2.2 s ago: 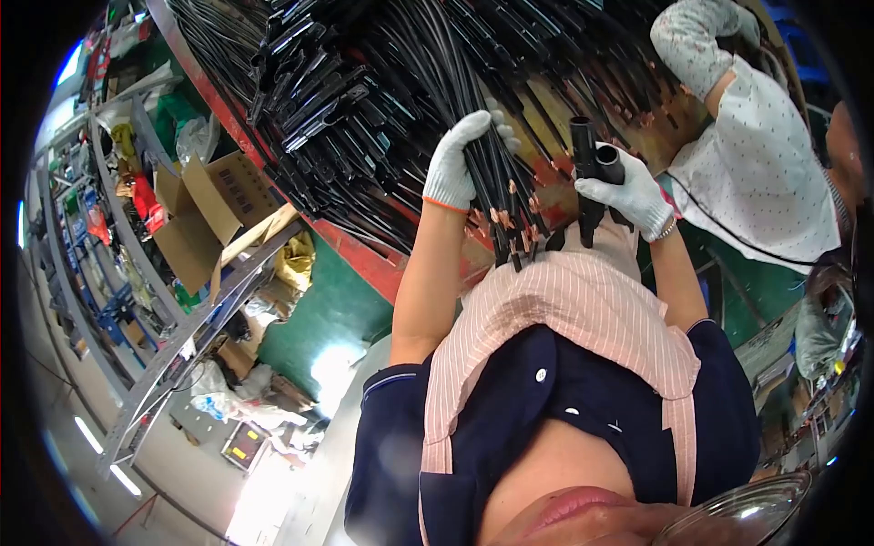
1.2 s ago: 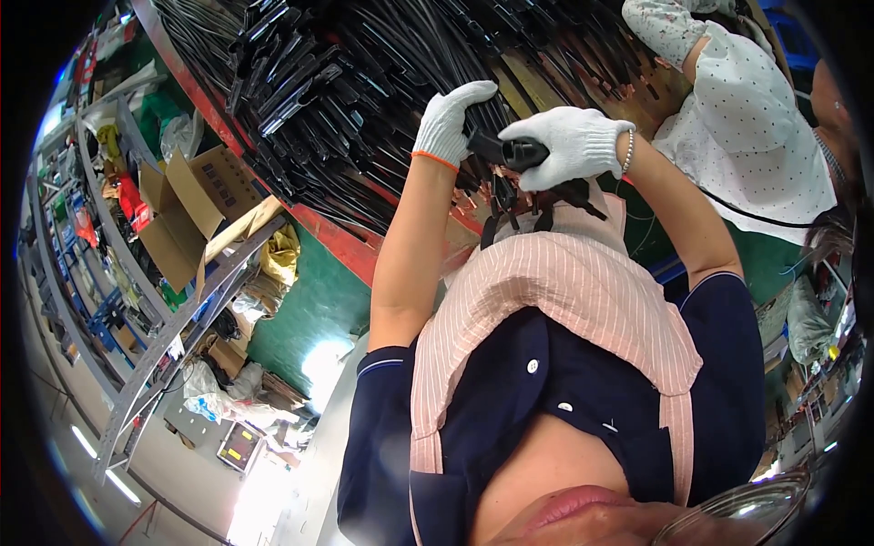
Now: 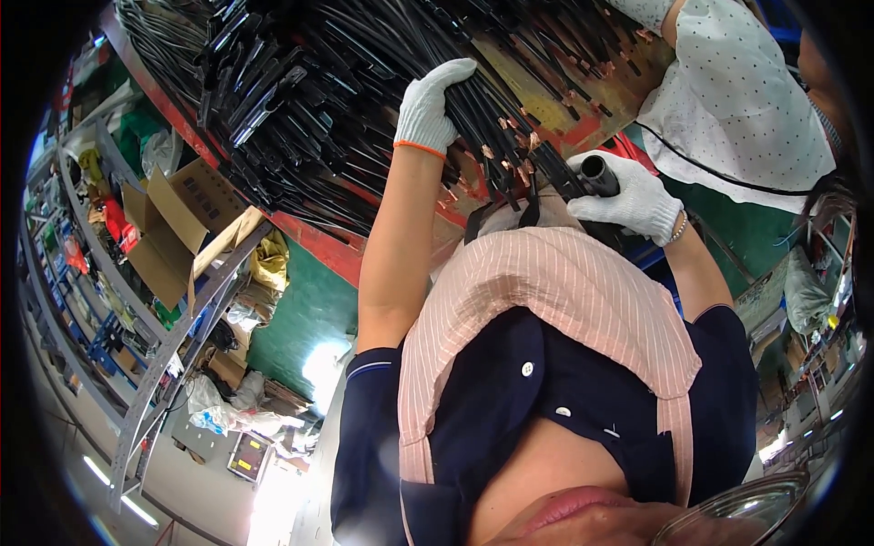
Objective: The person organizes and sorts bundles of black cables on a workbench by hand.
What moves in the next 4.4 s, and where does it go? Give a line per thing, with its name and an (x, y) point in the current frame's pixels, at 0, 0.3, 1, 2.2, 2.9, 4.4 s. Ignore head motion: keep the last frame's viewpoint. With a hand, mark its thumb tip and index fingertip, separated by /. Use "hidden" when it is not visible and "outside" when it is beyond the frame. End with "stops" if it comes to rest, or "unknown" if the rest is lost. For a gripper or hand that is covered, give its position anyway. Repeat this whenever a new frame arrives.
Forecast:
bundle of black cables: (471, 109) (471, 106) (401, 116) (460, 116) (396, 126) (469, 131)
pair of black plastic sleeves: (584, 188) (557, 154) outside (561, 177) (428, 64) hidden
left hand: (467, 69)/(471, 64) (465, 68)/(471, 65) (390, 68)/(418, 63) (456, 74)/(463, 70) (380, 70)/(405, 61) (433, 66)/(454, 61)
right hand: (575, 211)/(572, 175) (529, 153)/(539, 117) (410, 2)/outside (517, 158)/(534, 145) (402, 58)/(430, 40) (281, 108)/(254, 83)

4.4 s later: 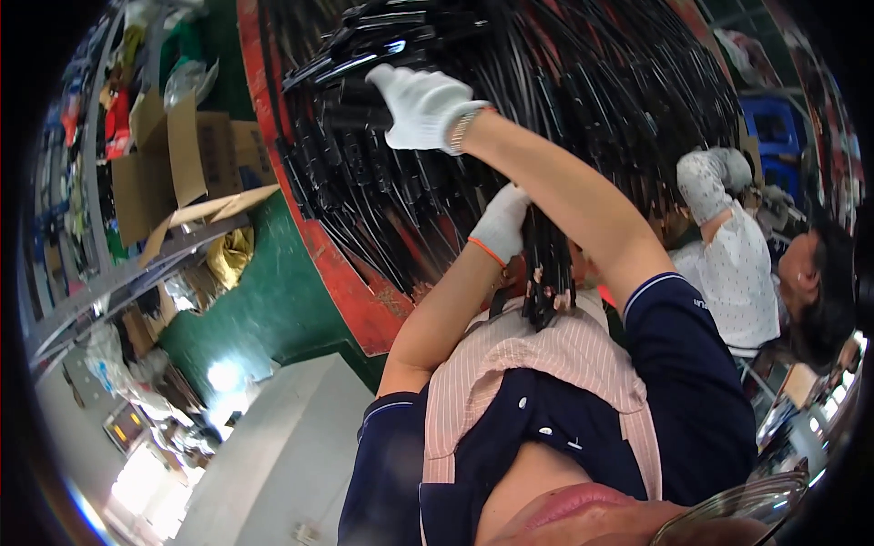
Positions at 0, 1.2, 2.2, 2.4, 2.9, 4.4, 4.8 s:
bundle of black cables: (544, 239) (540, 217) (506, 205) (500, 207) (511, 203) hidden (539, 213)
pair of black plastic sleeves: (376, 109) (607, 318) (568, 217) (555, 222) (539, 159) (596, 316) (611, 323)
left hand: (544, 175)/(558, 179) (558, 179)/(558, 181) (520, 153)/(535, 149) (517, 155)/(532, 150) (529, 157)/(541, 150) unknown
right hand: (400, 126)/(385, 83) (594, 333)/(593, 306) (569, 210)/(560, 200) (542, 222)/(544, 201) (528, 158)/(544, 139) (589, 333)/(589, 297) (612, 328)/(597, 307)

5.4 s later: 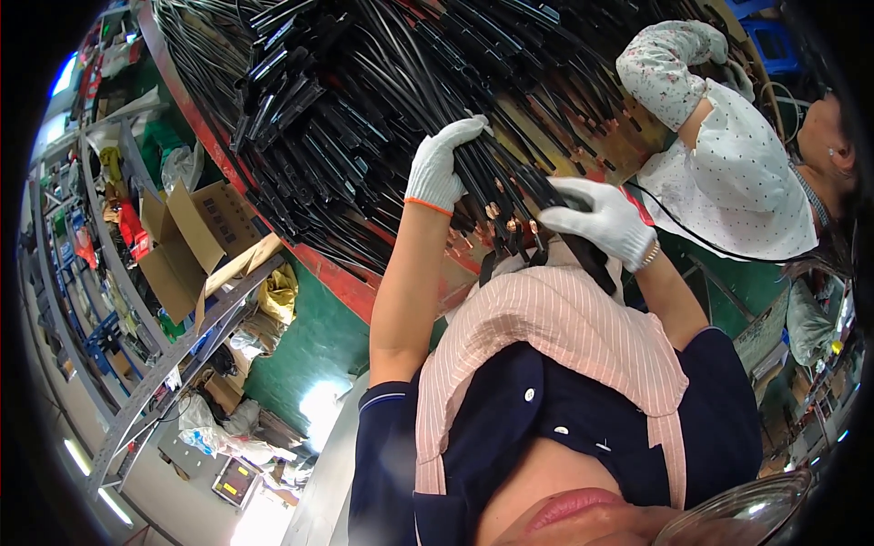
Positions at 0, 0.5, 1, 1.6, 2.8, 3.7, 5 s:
bundle of black cables: (478, 161) (393, 176) (383, 180) (412, 162) (454, 125) (455, 166) (467, 160)
pair of black plastic sleeves: (563, 218) (500, 152) (464, 144) hidden hidden hidden hidden
pair of black plastic sleeves: hidden hidden hidden hidden (273, 35) (558, 33) (541, 201)
left hand: (474, 126)/(480, 120) (382, 121)/(407, 116) (371, 122)/(403, 115) (404, 124)/(425, 114) (481, 128)/(485, 121) (441, 129)/(477, 117) (465, 127)/(467, 105)
right hand: (547, 215)/(545, 186) (473, 138)/(488, 119) (444, 140)/(446, 118) (409, 55)/(409, 26) (292, 57)/(290, 43) outside (547, 242)/(526, 205)

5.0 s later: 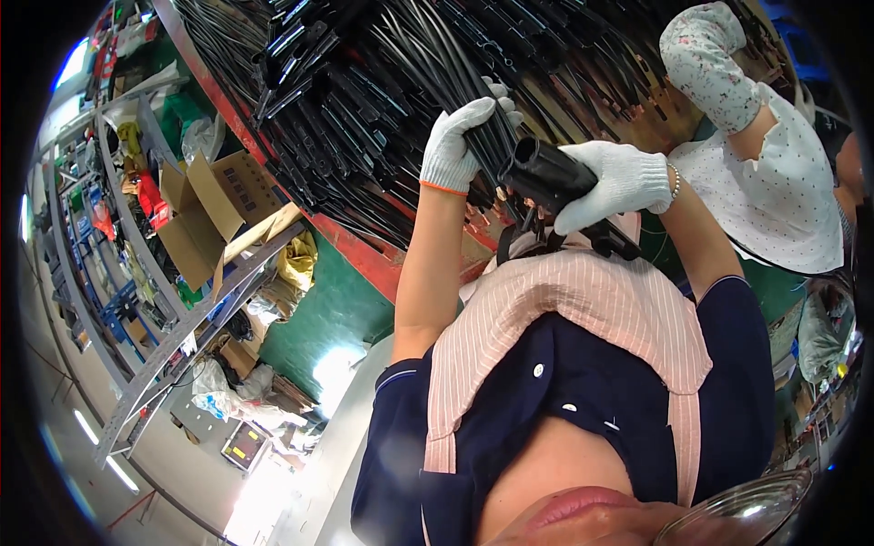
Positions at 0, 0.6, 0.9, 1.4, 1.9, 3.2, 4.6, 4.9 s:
bundle of black cables: (489, 136) (497, 133) (511, 120) (519, 125) (524, 123) (502, 138) (515, 126) (519, 121)
pair of black plastic sleeves: (563, 184) (593, 177) (598, 177) (659, 206) (651, 201) (586, 107) (631, 202) (618, 236)
left hand: (488, 103)/(491, 81) (492, 86)/(493, 81) (507, 80)/(515, 77) (510, 79)/(516, 76) (517, 78)/(520, 76) (498, 90)/(508, 92) (505, 80)/(514, 77) (512, 79)/(521, 77)
right hand: (565, 229)/(547, 188) (589, 221)/(578, 190) (591, 218)/(586, 191) (646, 241)/(649, 203) (628, 224)/(639, 192) (572, 126)/(579, 83) (622, 227)/(628, 182) (614, 256)/(614, 212)

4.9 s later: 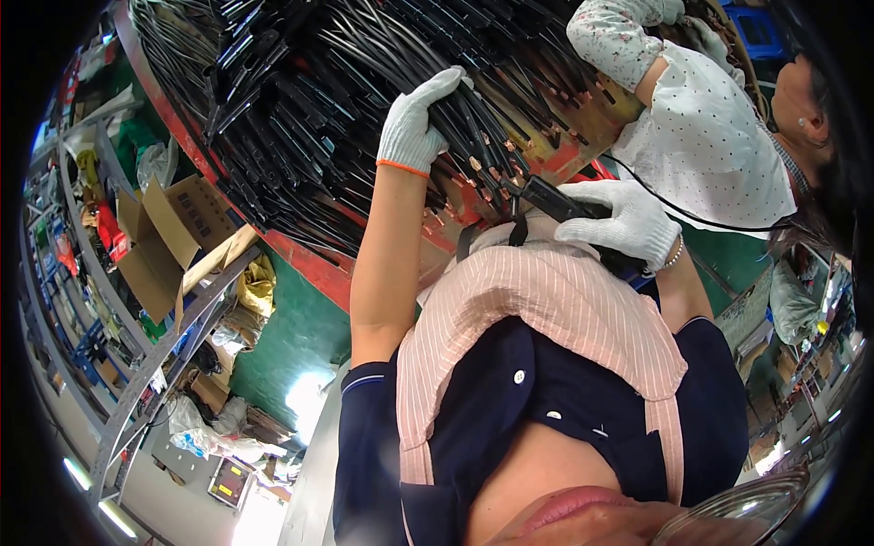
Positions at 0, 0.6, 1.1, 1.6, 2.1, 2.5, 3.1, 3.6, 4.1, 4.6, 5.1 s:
bundle of black cables: (460, 116) (457, 121) (445, 134) (432, 131) (436, 94) (452, 89) (480, 149) (444, 118) (459, 116) (468, 112) (468, 114)
pair of black plastic sleeves: (571, 216) (554, 172) (479, 86) (438, 54) hidden hidden hidden hidden hidden hidden hidden
pair of black plastic sleeves: hidden hidden hidden hidden hidden hidden (235, 98) (580, 91) (581, 128) (585, 201) (566, 167)
left hand: (451, 76)/(460, 73) (453, 79)/(456, 76) (432, 84)/(447, 86) (429, 88)/(441, 90) (471, 93)/(470, 95) (484, 94)/(482, 97) (464, 99)/(473, 88) (428, 101)/(449, 73) (436, 74)/(445, 59) (454, 66)/(458, 65) (452, 73)/(459, 70)
right hand: (569, 236)/(564, 194) (549, 190)/(549, 157) (470, 101)/(483, 83) (415, 59)/(435, 30) (295, 53)/(280, 47) (254, 45)/(254, 27) (263, 82)/(254, 79) (559, 118)/(557, 80) (565, 164)/(569, 134) (598, 237)/(592, 188) (572, 195)/(565, 161)

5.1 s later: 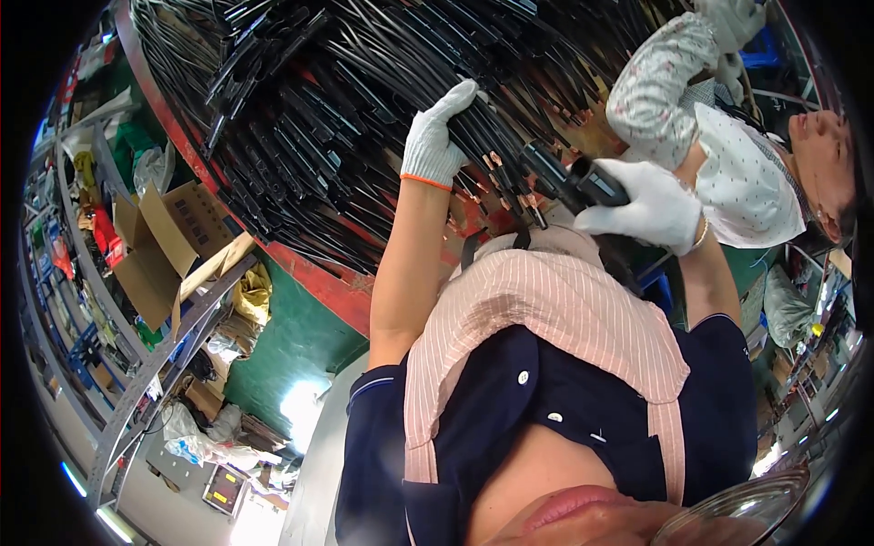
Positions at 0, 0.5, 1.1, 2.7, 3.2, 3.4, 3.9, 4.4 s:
bundle of black cables: (478, 130) (482, 131) (475, 128) (464, 140) (456, 137) (450, 149) (455, 152) (444, 141)
pair of black plastic sleeves: (576, 188) (577, 191) (552, 156) (460, 40) (461, 15) outside (535, 179) (552, 186)
left hand: (464, 88)/(470, 85) (470, 88)/(474, 84) (464, 88)/(463, 80) (461, 104)/(460, 96) (460, 107)/(458, 96) (453, 112)/(451, 96) (448, 110)/(447, 101) (434, 102)/(443, 86)
right hand: (582, 217)/(574, 182) (587, 218)/(582, 165) (552, 190)/(548, 134) (460, 60)/(455, 35) (473, 28)/outside (478, 7)/outside (527, 171)/(523, 155) (552, 211)/(548, 163)

